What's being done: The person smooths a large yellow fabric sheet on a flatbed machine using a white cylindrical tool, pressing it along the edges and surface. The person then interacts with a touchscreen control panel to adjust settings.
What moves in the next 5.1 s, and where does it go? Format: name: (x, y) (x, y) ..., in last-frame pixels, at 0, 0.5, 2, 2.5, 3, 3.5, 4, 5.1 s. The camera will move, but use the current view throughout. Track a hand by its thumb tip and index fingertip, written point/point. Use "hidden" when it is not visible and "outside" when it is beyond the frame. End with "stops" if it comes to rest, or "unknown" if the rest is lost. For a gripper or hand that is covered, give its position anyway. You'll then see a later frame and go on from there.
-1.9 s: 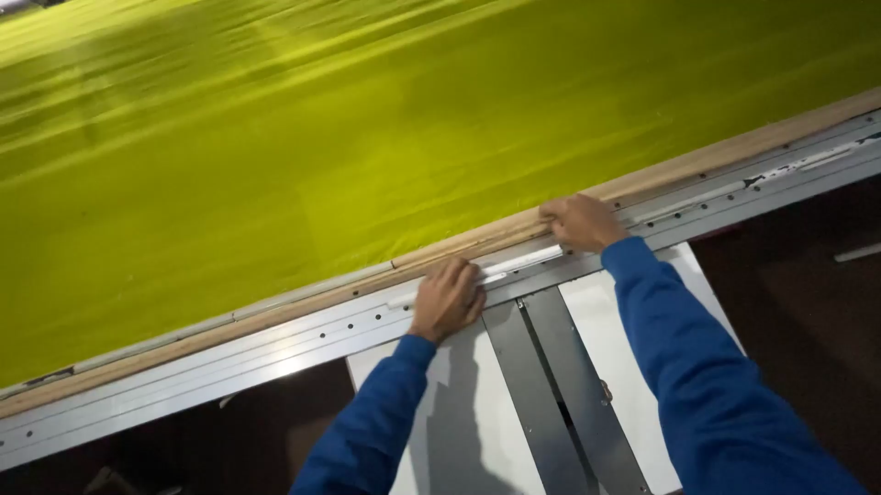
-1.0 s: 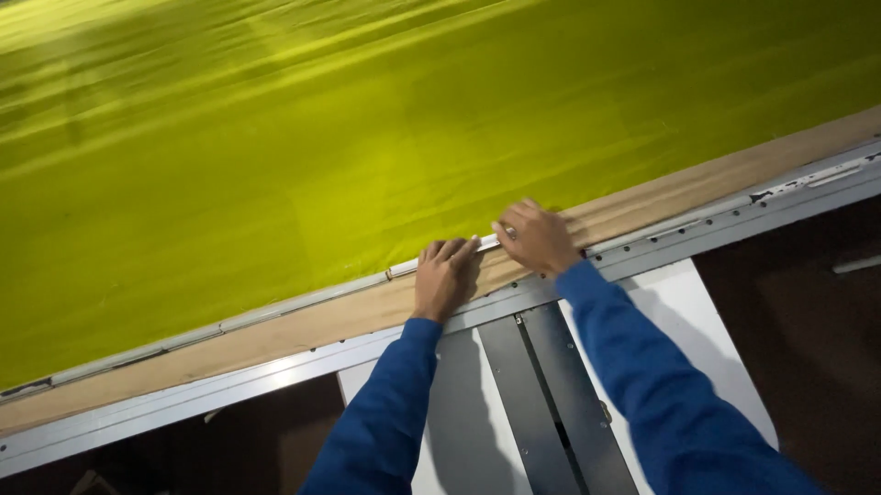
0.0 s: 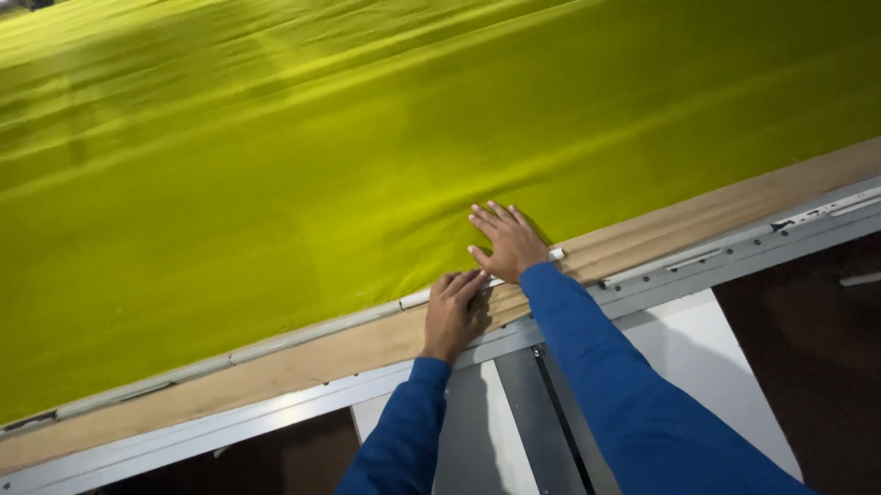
white plastic clamp strip: (684, 257) (684, 257) (684, 257) (684, 257) (642, 263) (622, 228) (633, 201) (670, 221)
large yellow fabric sheet: (420, 158) (417, 161) (554, 111) (554, 111) (554, 111) (554, 111) (554, 111) (538, 121)
long tan cloth border: (501, 302) (501, 302) (600, 246) (622, 233) (609, 235) (618, 231) (611, 232) (638, 253)
left hand: (484, 297)/(488, 276) (492, 291)/(495, 280) (641, 265)/(635, 245) (640, 235)/(635, 234) (621, 284)/(613, 262) (583, 253)/(584, 231) (603, 229)/(586, 206) (627, 241)/(637, 226)
right hand: (470, 248)/(471, 220) (470, 248)/(474, 219) (659, 227)/(648, 217) (676, 215)/(671, 203) (688, 223)/(683, 223) (674, 204)/(665, 196) (667, 211)/(663, 210) (609, 199)/(596, 185)

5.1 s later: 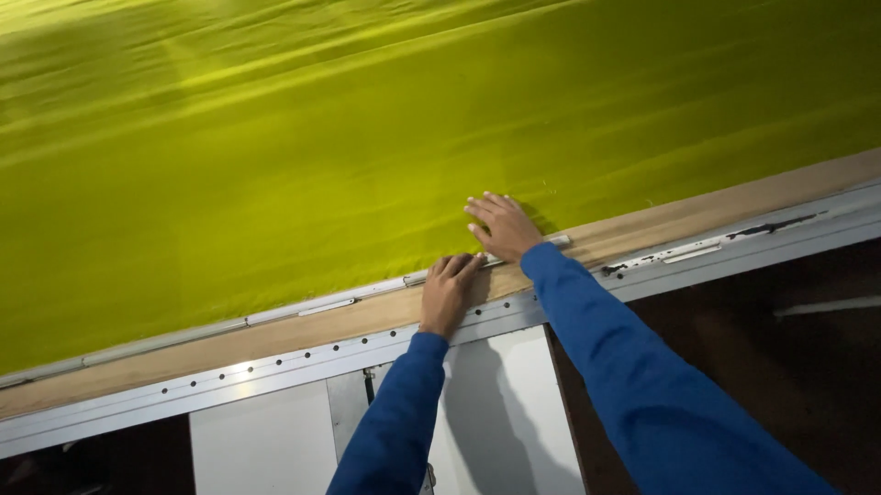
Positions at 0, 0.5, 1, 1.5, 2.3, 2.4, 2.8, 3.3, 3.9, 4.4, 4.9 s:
chipped white clamp strip: (690, 249) (690, 249) (690, 249) (690, 249) (690, 249) (690, 249) (690, 249) (713, 237) (599, 207) (669, 206) (657, 217)
large yellow fabric sheet: (413, 144) (394, 154) (408, 156) (434, 149) (427, 139) (432, 153) (491, 115) stops
long tan cloth border: (496, 282) (496, 282) (496, 282) (496, 282) (496, 282) (496, 282) (496, 282) (593, 239) (607, 232) (639, 240) (635, 253)
left hand: (473, 271)/(484, 257) (479, 274)/(485, 258) (480, 275)/(484, 260) (482, 279)/(484, 262) (482, 236)/(471, 207) (477, 234)/(467, 210) (470, 228)/(462, 204) (662, 266)/(656, 250) (574, 227)/(564, 219) (648, 226)/(657, 206) (645, 246)/(649, 218)
right hand: (472, 227)/(466, 211) (474, 236)/(466, 212) (477, 239)/(467, 211) (474, 240)/(470, 213) (479, 239)/(472, 205) (479, 236)/(469, 206) (495, 237)/(491, 221) (674, 232)/(667, 225) (657, 221)/(657, 204) (692, 237)/(684, 237) (659, 212)/(662, 211)

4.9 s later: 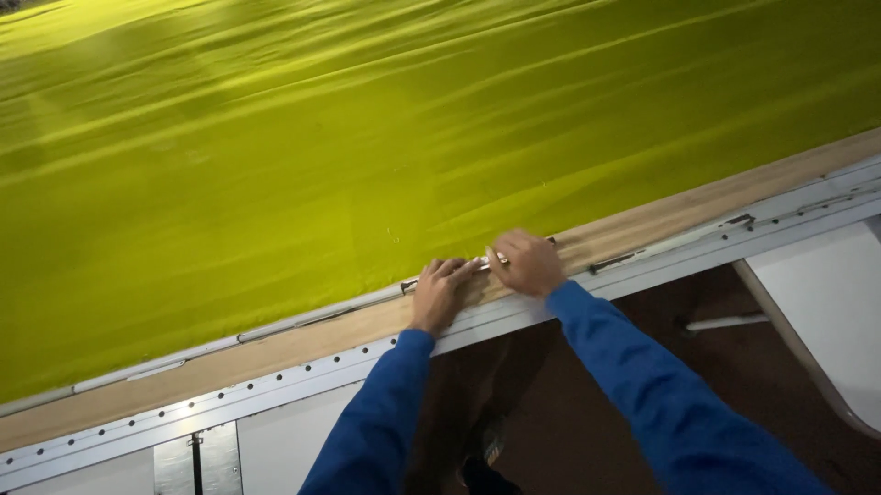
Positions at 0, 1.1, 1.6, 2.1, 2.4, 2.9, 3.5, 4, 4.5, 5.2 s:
worn white clamp strip: (670, 243) (670, 243) (670, 243) (670, 243) (670, 243) (670, 243) (670, 243) (670, 243) (637, 245) (612, 201)
large yellow fabric sheet: (399, 151) (405, 144) (397, 150) (402, 145) (434, 148) stops
long tan cloth border: (482, 289) (482, 289) (482, 289) (482, 289) (482, 289) (482, 289) (482, 289) (579, 246) (582, 230) (604, 228)
left hand: (478, 290)/(479, 263) (481, 285)/(470, 264) (477, 280)/(473, 263) (479, 281)/(469, 263) (484, 281)/(468, 262) (484, 288)/(466, 265) (492, 279)/(478, 255) (620, 264)/(616, 248) (601, 270)/(599, 249) (597, 215)/(595, 204)
right hand: (490, 256)/(496, 254) (475, 235)/(484, 239) (476, 236)/(480, 233) (473, 235)/(477, 232) (460, 207)/(462, 219) (488, 223)/(494, 243) (536, 242)/(539, 242) (635, 244)/(632, 237) (629, 211)/(631, 212) (670, 218)/(662, 216)

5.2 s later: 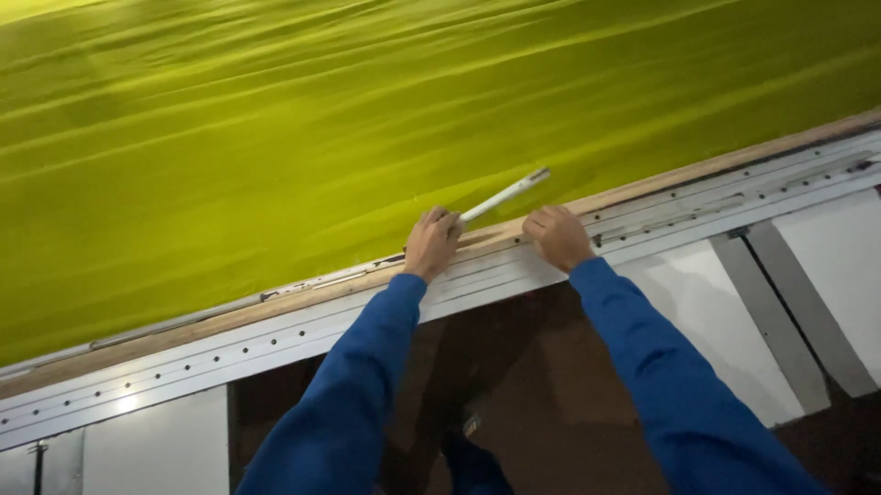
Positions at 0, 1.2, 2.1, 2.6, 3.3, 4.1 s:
worn white clamp strip: (469, 216) (485, 236) (485, 236) (490, 236) (486, 238) (503, 234)
large yellow fabric sheet: (392, 131) (423, 125) (417, 121) (451, 115) (455, 124) (548, 95)
long tan cloth border: (482, 239) (493, 258) (493, 258) (493, 258) (493, 258) (602, 213)
left hand: (460, 229)/(460, 217) (475, 247)/(479, 236) (491, 246)/(480, 235) (490, 246)/(484, 228) (479, 255)/(476, 232) (656, 245)/(653, 220)
right hand: (537, 232)/(528, 230) (473, 212)/(475, 201) (480, 215)/(481, 203) (476, 218)/(479, 189) (472, 214)/(473, 203) (648, 212)/(642, 204)

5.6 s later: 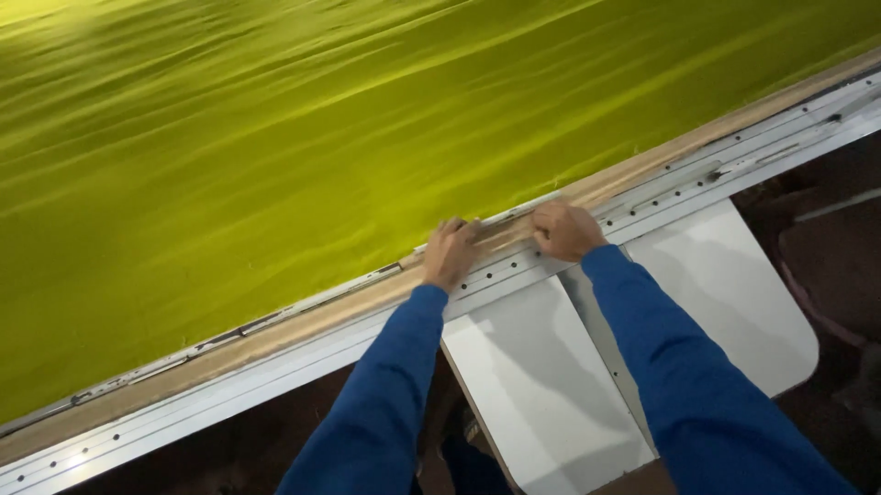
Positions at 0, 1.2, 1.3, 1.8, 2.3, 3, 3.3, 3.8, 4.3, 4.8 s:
white plastic clamp strip: (487, 223) (475, 237) (476, 238) (477, 234) (480, 235) (474, 237) stops
large yellow fabric sheet: (379, 138) (374, 139) (373, 140) (388, 135) (365, 155) (426, 109) stops
long tan cloth border: (496, 239) (475, 258) (475, 258) (475, 258) (475, 258) (475, 258) (475, 258) (475, 258) (556, 212) (563, 203)
left hand: (472, 239)/(478, 226) (465, 256)/(467, 244) (465, 256)/(467, 243) (466, 254)/(473, 241) (468, 263)/(469, 243) (429, 295)/(426, 282) (428, 295)/(424, 289) (426, 297)/(426, 282) (540, 236)/(538, 228) (538, 225)/(535, 219)
right hand: (537, 231)/(541, 233) (457, 214)/(457, 188) (457, 217)/(457, 187) (458, 218)/(461, 191) (455, 211)/(456, 180) (421, 138)/(437, 180) (376, 210)/(391, 238) (514, 215)/(519, 190) (593, 205)/(587, 195) (594, 197)/(592, 193)

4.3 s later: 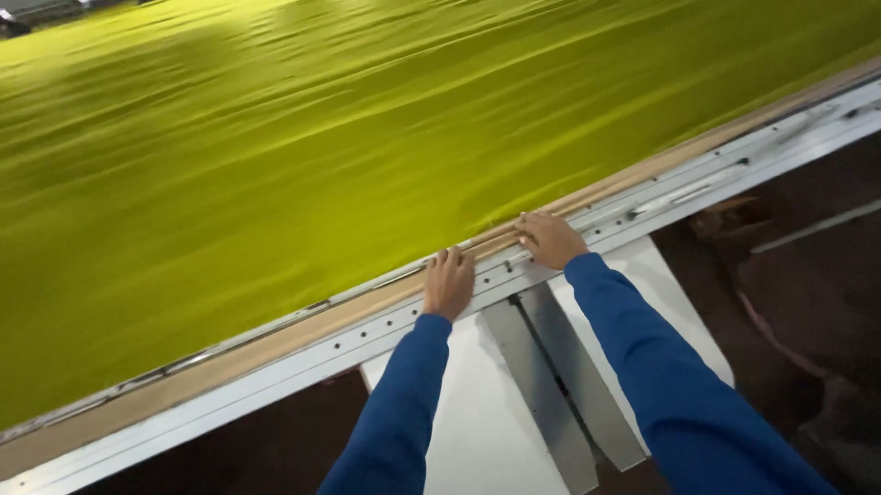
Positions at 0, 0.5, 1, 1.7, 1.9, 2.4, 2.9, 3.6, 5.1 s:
white plastic clamp strip: hidden hidden (549, 242) (529, 198) (537, 200) (536, 211) (531, 218) stops
large yellow fabric sheet: (385, 144) (385, 144) (385, 144) (385, 144) (385, 144) (385, 144) (460, 124) (433, 141) (466, 125)
long tan cloth border: (482, 246) (491, 237) (502, 233) (546, 212) (557, 213) (551, 225) stops
left hand: (469, 269)/(467, 262) (470, 259)/(467, 252) (542, 261)/(535, 247) (514, 218)/(515, 207) (528, 212)/(528, 203) (526, 229)/(537, 212) (527, 230)/(530, 213) (524, 241)/(529, 218) (539, 234)/(533, 216)
right hand: (519, 240)/(516, 230) (523, 232)/(523, 228) (545, 210)/(544, 213) (583, 200)/(582, 200) (588, 211)/(585, 208) (584, 221)/(586, 216) (517, 193)/(510, 181) (517, 208)/(509, 176) (522, 204)/(513, 176)

